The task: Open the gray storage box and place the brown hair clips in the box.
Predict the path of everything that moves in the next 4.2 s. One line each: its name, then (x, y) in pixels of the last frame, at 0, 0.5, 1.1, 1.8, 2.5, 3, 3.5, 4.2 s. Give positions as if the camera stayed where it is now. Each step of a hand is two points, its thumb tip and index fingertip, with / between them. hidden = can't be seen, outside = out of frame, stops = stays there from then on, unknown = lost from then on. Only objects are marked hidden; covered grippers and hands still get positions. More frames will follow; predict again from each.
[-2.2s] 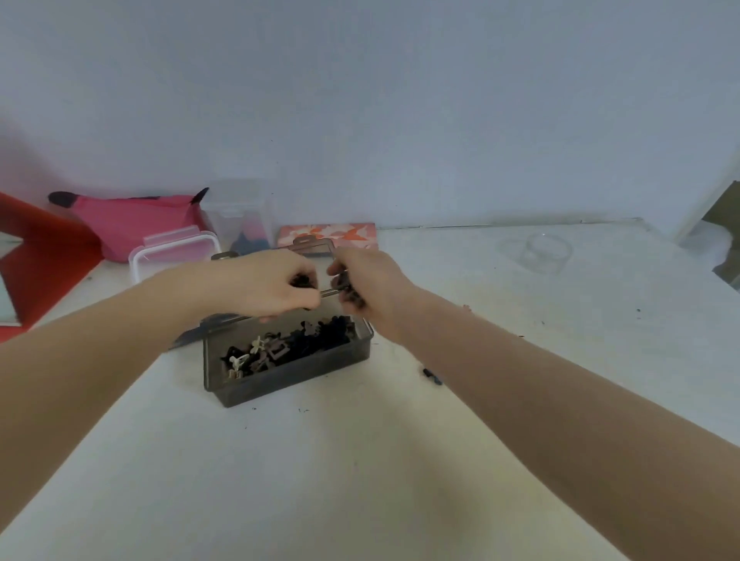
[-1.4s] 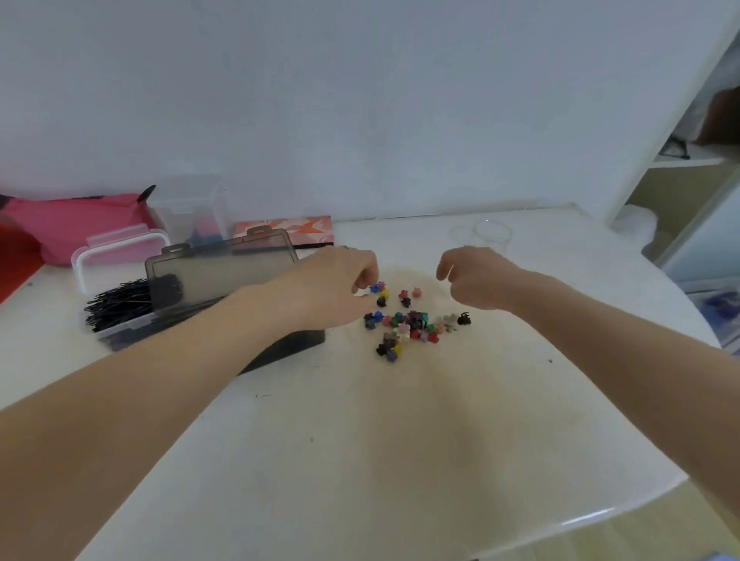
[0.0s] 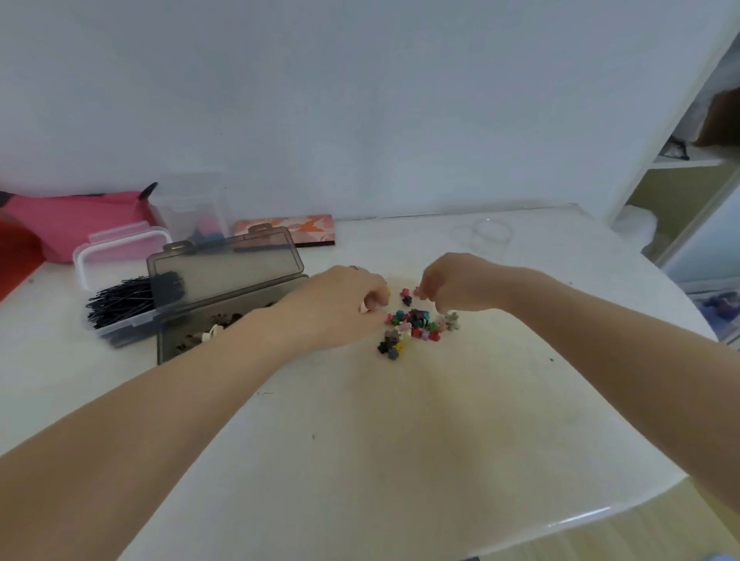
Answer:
dark brown flower hair clip: (417, 317) (426, 314) (436, 296) (397, 272) hidden hidden hidden hidden
beige flower hair clip: (451, 319) (451, 319) (451, 319) (451, 319) (451, 324) (307, 265) hidden hidden
left hand: (383, 308)/(385, 302) (403, 331)/(396, 327) (391, 297)/(396, 295) (393, 266)/(399, 276) (296, 281)/(288, 295) (267, 294)/(268, 290) (334, 295)/(342, 288) (402, 339)/(395, 326)
right hand: (446, 305)/(422, 301) (436, 317)/(428, 312) (447, 307)/(431, 296) (439, 293)/(425, 285) (461, 323)/(455, 324) (309, 257)/(310, 258) (407, 320)/(397, 313) (417, 329)/(407, 323)

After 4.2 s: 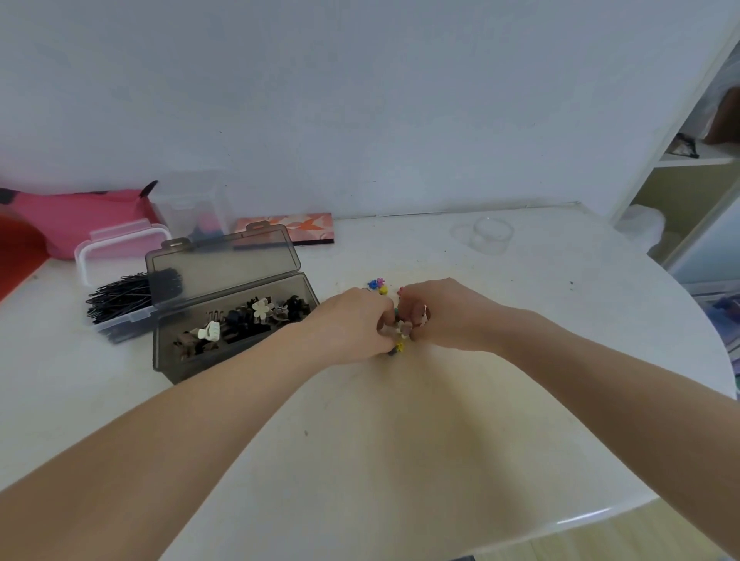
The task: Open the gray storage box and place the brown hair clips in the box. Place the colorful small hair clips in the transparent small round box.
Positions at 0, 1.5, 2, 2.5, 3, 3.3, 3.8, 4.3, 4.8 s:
gray translucent storage box: (231, 309) (231, 309) (216, 322) (224, 311) (240, 322) (244, 321) (225, 324) (254, 319) (240, 319)
cream flower hair clip: (402, 330) (257, 302) (257, 302) (257, 302) hidden hidden hidden hidden hidden
left hand: (397, 337)/(391, 324) (250, 346)/(244, 276) (204, 287)/(140, 257) (115, 196)/(171, 247) (243, 350)/(247, 284) (237, 343)/(236, 295) (178, 325)/(160, 270) (251, 354)/(261, 292) (201, 245)/(169, 218)
right hand: (412, 328)/(403, 322) (302, 278)/(297, 267) (288, 296)/(290, 275) (329, 269)/(310, 286) (278, 305)/(283, 285) (277, 300)/(285, 270) (280, 300)/(287, 275) (283, 298)/(287, 272) (303, 260)/(300, 239)

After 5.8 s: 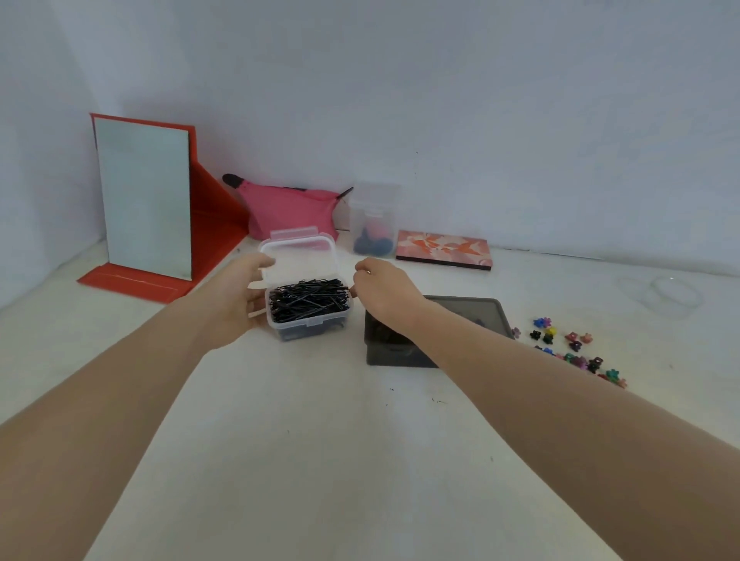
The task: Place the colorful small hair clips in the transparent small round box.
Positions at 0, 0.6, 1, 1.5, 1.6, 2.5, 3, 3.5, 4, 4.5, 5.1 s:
clear box of black hairpins: (308, 298) (307, 297) (307, 298) (310, 304) (311, 305) (318, 301) (319, 299) (319, 299) (288, 293) stops
small round transparent box: (671, 297) (671, 297) (671, 297) (671, 297) (671, 297) (671, 297) (671, 297) (671, 297) (671, 297) (671, 297) (647, 291)
round transparent lid: (674, 289) (674, 289) (674, 289) (674, 289) (674, 289) (674, 289) (674, 289) (674, 289) (674, 289) (674, 289) (634, 285)
left hand: (279, 268)/(286, 279) (273, 237)/(290, 260) (273, 244)/(288, 258) (268, 236)/(281, 273) (292, 250)/(281, 272) (316, 322)/(304, 290) (320, 319)/(329, 274) (320, 318)/(338, 269) (505, 298)/(520, 242) (617, 334)/(605, 289) (645, 283)/(633, 262)
right hand: (364, 277)/(353, 278) (367, 296)/(357, 287) (359, 303)/(358, 312) (378, 282)/(371, 262) (367, 275)/(355, 251) (334, 324)/(331, 286) (340, 320)/(330, 296) (344, 312)/(334, 300) (536, 264)/(529, 249) (654, 308)/(710, 270) (627, 291)/(634, 271)

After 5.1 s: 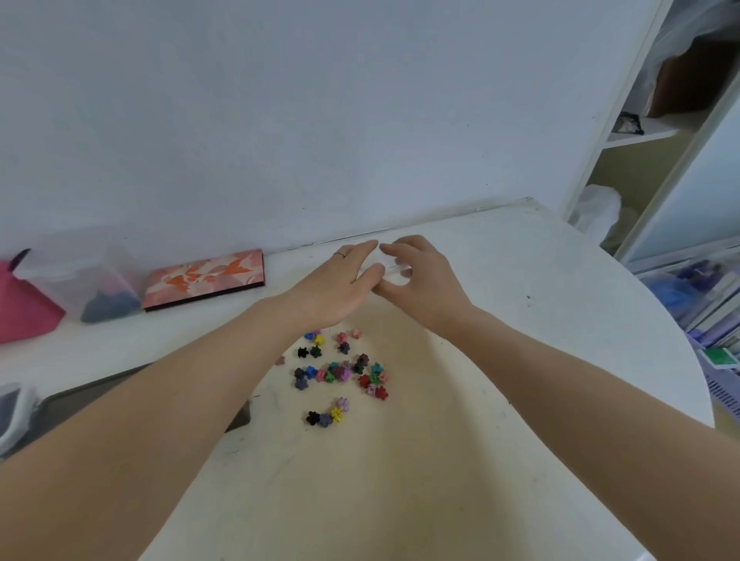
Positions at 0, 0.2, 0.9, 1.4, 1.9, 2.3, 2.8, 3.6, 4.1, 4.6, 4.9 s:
small round transparent box: (391, 266) (371, 278) (351, 320) (353, 296) (348, 295) (360, 285) (347, 292) (349, 305) stops
round transparent lid: (387, 260) (368, 271) (358, 279) (349, 286) (293, 294) (288, 279) (302, 299) (291, 312) stops
colorful small hair clips: (338, 372) (338, 372) (338, 372) (338, 372) (338, 372) (338, 372) (338, 372) (338, 372) (341, 380) (334, 389) (327, 390)
left hand: (380, 262)/(377, 237) (375, 270)/(363, 253) (336, 288)/(335, 261) (351, 275)/(354, 264) (300, 246)/(305, 287) (314, 286)/(282, 273) (305, 305)/(295, 293) (311, 315)/(314, 290) (333, 355)/(323, 346) (328, 364)/(315, 355) (318, 363)/(314, 364)
right hand: (365, 276)/(380, 247) (341, 309)/(369, 248) (316, 346)/(349, 304) (320, 335)/(343, 298) (343, 325)/(357, 269) (342, 303)/(368, 252) (342, 310)/(357, 262) (355, 313)/(352, 273) (350, 343)/(335, 331) (350, 361)/(359, 359) (346, 365)/(357, 364)

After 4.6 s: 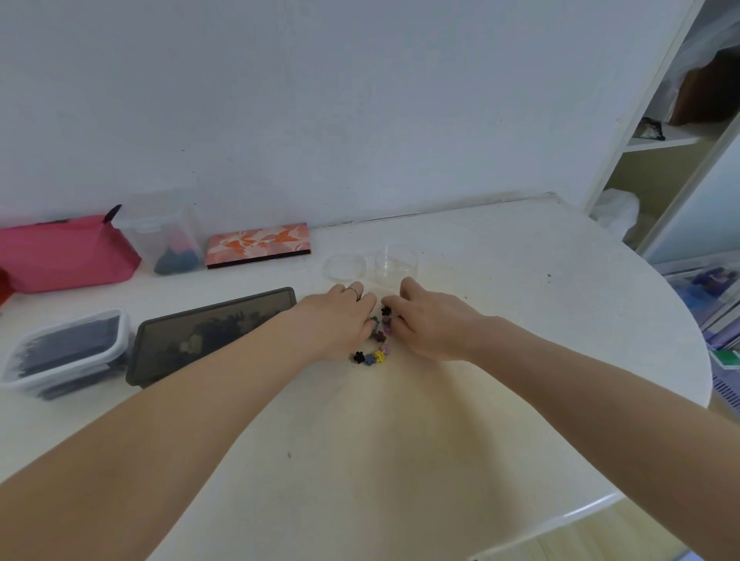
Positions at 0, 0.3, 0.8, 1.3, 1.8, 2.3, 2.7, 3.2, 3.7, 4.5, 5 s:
colorful small hair clips: (378, 334) (373, 333) (371, 332) (378, 337) (378, 337) (378, 337) (378, 337) (377, 337) (378, 335) (389, 267) (393, 262)
left hand: (371, 315)/(358, 310) (363, 314)/(358, 316) (362, 326)/(364, 316) (369, 291)/(370, 290) (393, 242)/(394, 241) (399, 254)/(406, 254) (384, 356)/(359, 307) (373, 340)/(357, 331) (371, 336)/(361, 327) (380, 260)/(371, 260) (397, 248)/(397, 244)
right hand: (391, 313)/(397, 315) (388, 316)/(397, 317) (395, 315)/(398, 317) (400, 238)/(404, 240) (428, 223)/(418, 232) (438, 244)/(426, 251) (398, 323)/(393, 307) (406, 319)/(411, 316) (409, 316)/(415, 316) (400, 217)/(390, 238) (418, 200)/(400, 222)

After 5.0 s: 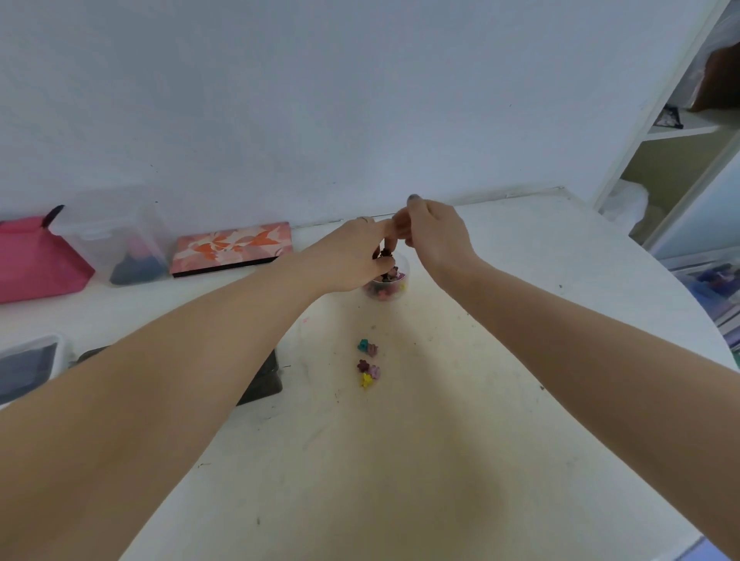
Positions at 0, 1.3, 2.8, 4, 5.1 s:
round transparent lid: (328, 283) (328, 283) hidden (386, 265) (379, 277)
left hand: (390, 258)/(390, 254) (380, 371)/(361, 356) (360, 249)/(374, 236) (395, 281)/(375, 263) (396, 294)/(356, 256)
right hand: (415, 204)/(394, 229) (395, 350)/(384, 353) (424, 249)/(404, 238) (417, 254)/(402, 240) (377, 285)/(366, 272)

